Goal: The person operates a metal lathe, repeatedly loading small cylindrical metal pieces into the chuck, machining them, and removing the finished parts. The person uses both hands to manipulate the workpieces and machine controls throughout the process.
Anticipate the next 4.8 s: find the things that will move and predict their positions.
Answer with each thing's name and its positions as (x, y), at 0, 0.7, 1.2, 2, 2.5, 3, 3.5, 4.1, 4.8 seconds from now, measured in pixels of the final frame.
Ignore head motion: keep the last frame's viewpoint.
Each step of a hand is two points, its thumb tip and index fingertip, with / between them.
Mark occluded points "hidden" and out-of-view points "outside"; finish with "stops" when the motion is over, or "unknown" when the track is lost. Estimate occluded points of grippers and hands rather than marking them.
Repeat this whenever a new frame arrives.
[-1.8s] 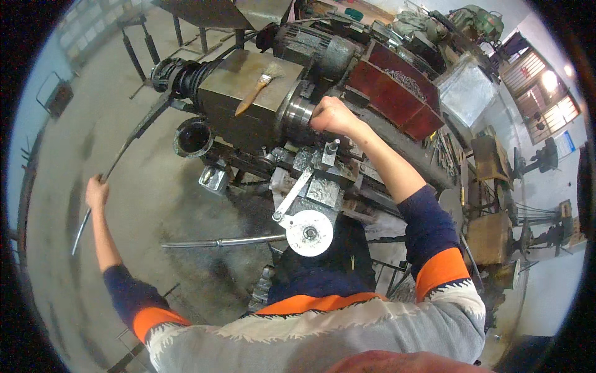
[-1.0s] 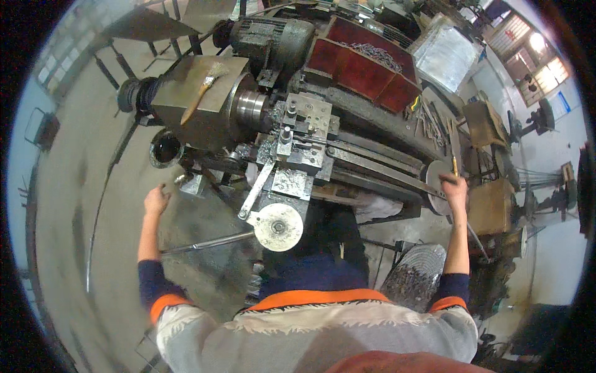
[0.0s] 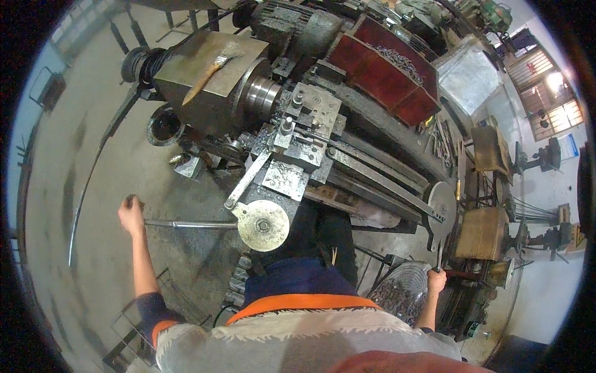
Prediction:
long bent steel clamp lever: (99, 151) (99, 151) (99, 151) (99, 151) (99, 151) (99, 151) (99, 151) (107, 177) (127, 175)
chrome feed lever with pale disc: (200, 225) (198, 218) (205, 191) (207, 184) stops
steel feed lever with large grey disc: (440, 254) (439, 251) (447, 250) (446, 250) (459, 246) stops
lathe tool carriage: (305, 128) (306, 127) (309, 114) (304, 108) (311, 111) (315, 108) stops
small switch handle: (177, 159) (177, 159) (177, 159) hidden hidden (188, 155) (175, 162) (179, 174) hidden
small hollow metal cylinder: (282, 100) (282, 100) (282, 100) (282, 100) (282, 100) (282, 100) (282, 100) (263, 98) (329, 189)
left hand: (135, 197)/(135, 197) (135, 192)/(134, 190) (159, 137)/(155, 133) (167, 129)/(162, 125) (151, 144)/(152, 142) (186, 152)/(180, 158) (176, 164)/(171, 159) (117, 193)/(105, 201) (318, 193)/(327, 177)
right hand: (433, 273)/(435, 272) (434, 270)/(436, 271) (443, 260)/(447, 264) (442, 260)/(449, 262) (439, 252)/(455, 247) (415, 260)/(421, 254) (420, 192)/(423, 175) (273, 118)/(274, 107) (345, 232)/(330, 202)

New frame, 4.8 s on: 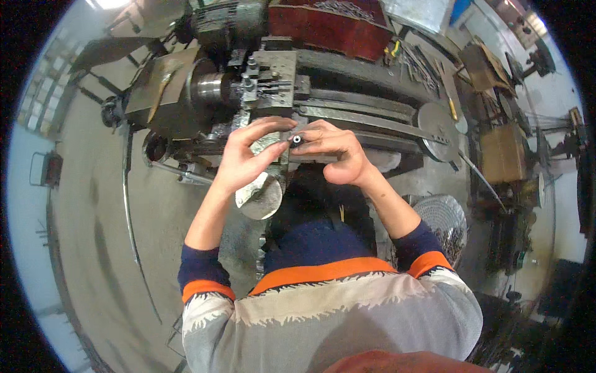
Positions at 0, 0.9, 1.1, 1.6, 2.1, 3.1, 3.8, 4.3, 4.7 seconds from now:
small hollow metal cylinder: (296, 140) (312, 142) (311, 142) (349, 12) hidden hidden hidden hidden hidden
small hollow metal cylinder: hidden hidden hidden hidden hidden hidden (447, 228) (360, 149) (309, 141)
left hand: (282, 146)/(286, 129) (310, 146)/(315, 137) (303, 145)/(310, 136) (221, 148)/(224, 141) (207, 156)/(205, 151) (197, 155)/(195, 150) (205, 153)/(203, 148) (325, 141)/(318, 142) (311, 142)/(303, 150)
right hand: (323, 174)/(300, 151) (334, 172)/(316, 153) (333, 168)/(316, 152) (357, 33)/(350, 22) (405, 175)/(405, 162) (436, 238)/(441, 234) (440, 231)/(443, 228) (373, 181)/(362, 156) (331, 171)/(314, 151)

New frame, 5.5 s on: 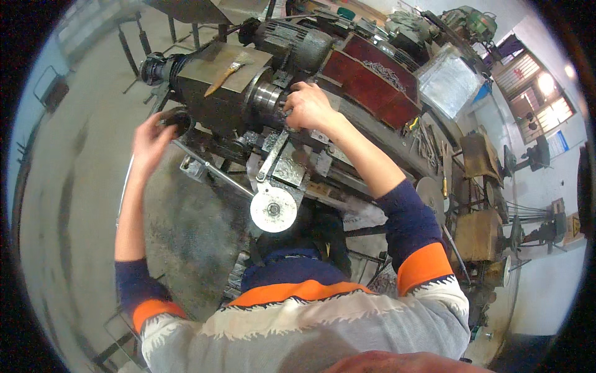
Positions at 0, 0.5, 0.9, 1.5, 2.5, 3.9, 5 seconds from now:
long bent steel clamp lever: (128, 173) (129, 172) (105, 148) (115, 140) stops
chrome feed lever with pale disc: (222, 174) (222, 174) (222, 174) (222, 174) (216, 177) (214, 176) (202, 211)
steel feed lever with large grey disc: (453, 247) (453, 247) (453, 247) (453, 247) (443, 243) (443, 244) (433, 250)
lathe tool carriage: (312, 133) (312, 133) (312, 133) (312, 133) (311, 115) (323, 113) (322, 117)
left hand: (172, 130)/(169, 116) (126, 209)/(120, 199) (84, 175)/(83, 176) (187, 164)/(180, 162) (177, 137)/(175, 146) (174, 138)/(173, 141) (144, 200)/(140, 198)
right hand: (296, 119)/(290, 110) (286, 113)/(283, 108) (292, 112)/(293, 108) (319, 123)/(313, 107) (440, 255)/(444, 254) (443, 256)/(448, 258) (426, 273)/(429, 278)

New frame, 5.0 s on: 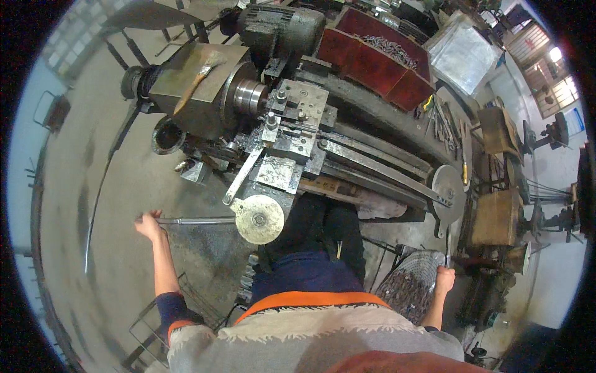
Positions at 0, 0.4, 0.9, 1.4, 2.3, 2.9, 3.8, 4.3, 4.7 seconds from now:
long bent steel clamp lever: (108, 161) (108, 161) (108, 161) (108, 161) (115, 189) (113, 206) (113, 206) (121, 189) (100, 166)
steel feed lever with large grey disc: (448, 250) (468, 235) (465, 252) stops
lathe tool carriage: (294, 119) (308, 123) (285, 130) stops
small hollow metal cylinder: (268, 100) (268, 100) (268, 100) (268, 100) (257, 97) (228, 117) (265, 97) stops
left hand: (146, 213)/(143, 210) (145, 227)/(146, 229) (175, 172)/(168, 167) (189, 170)/(184, 169) (123, 209)/(113, 214) (196, 125)/(211, 133) (142, 174)/(134, 161) (127, 214)/(121, 213) (91, 198)/(90, 193)
right hand: (443, 268)/(446, 273) (464, 247)/(469, 250) (447, 256)/(463, 247) (453, 239)/(461, 229) (264, 102)/(267, 97) (259, 140)/(238, 127) (273, 107)/(273, 101) (269, 100)/(274, 95) (271, 97)/(279, 92)

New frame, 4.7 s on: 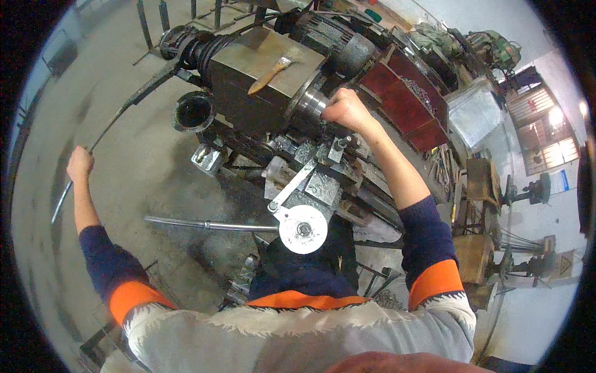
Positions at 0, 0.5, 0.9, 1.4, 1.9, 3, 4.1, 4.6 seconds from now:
long bent steel clamp lever: (110, 125) (126, 122) stops
chrome feed lever with pale disc: (225, 227) (225, 227) (225, 227) (223, 224) (223, 223) (236, 188) (233, 184) (239, 180)
steel feed lever with large grey disc: (465, 272) (465, 272) (465, 272) (449, 263) (435, 274) (443, 267) (450, 258) (456, 267)
lathe tool carriage: (343, 157) (343, 157) (343, 157) (347, 143) (351, 142) (355, 131) (357, 135) (356, 138)
left hand: (84, 159)/(84, 152) (196, 158)/(192, 153) (180, 162)/(178, 154) (155, 195)/(154, 194) (150, 184)/(147, 181) (193, 122)/(187, 118) (199, 122)/(196, 121) (201, 155)/(191, 160)
right hand: (327, 113)/(335, 110) (398, 151)/(394, 136) (448, 237)/(452, 230) (441, 276)/(444, 275) (423, 292)/(425, 291) (434, 282)/(438, 285) (445, 267)/(455, 267) (423, 277)/(428, 272)

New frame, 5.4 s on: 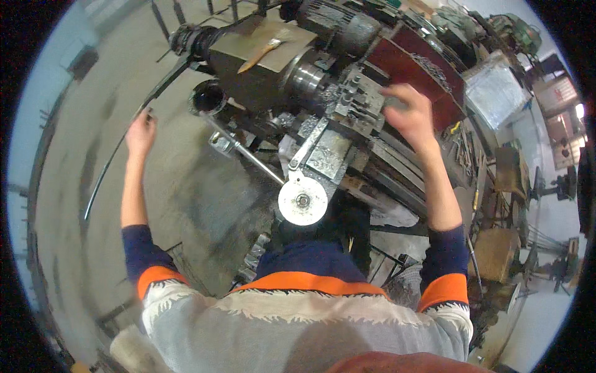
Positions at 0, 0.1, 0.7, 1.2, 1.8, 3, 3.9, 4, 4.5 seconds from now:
long bent steel clamp lever: (138, 114) (125, 129) (160, 136) stops
small hollow metal cylinder: (328, 86) (325, 87) (328, 87) (390, 176) (386, 176) hidden hidden hidden hidden
small hollow metal cylinder: hidden hidden hidden hidden hidden hidden (403, 286) (403, 285) (416, 284)
left hand: (155, 122)/(149, 114) (120, 138)/(112, 134) (166, 163)/(153, 154) (374, 176)/(383, 167) (373, 177)/(380, 169) (277, 137)/(276, 126) (254, 135)/(257, 124) (257, 137)/(260, 126) (262, 140)/(266, 130)
right hand: (392, 112)/(387, 93) (336, 97)/(332, 89) (342, 113)/(335, 96) (389, 215)/(375, 184) (384, 211)/(376, 183) (452, 145)/(454, 127) (401, 290)/(403, 289) (401, 290)/(403, 290) (407, 288)/(412, 283)

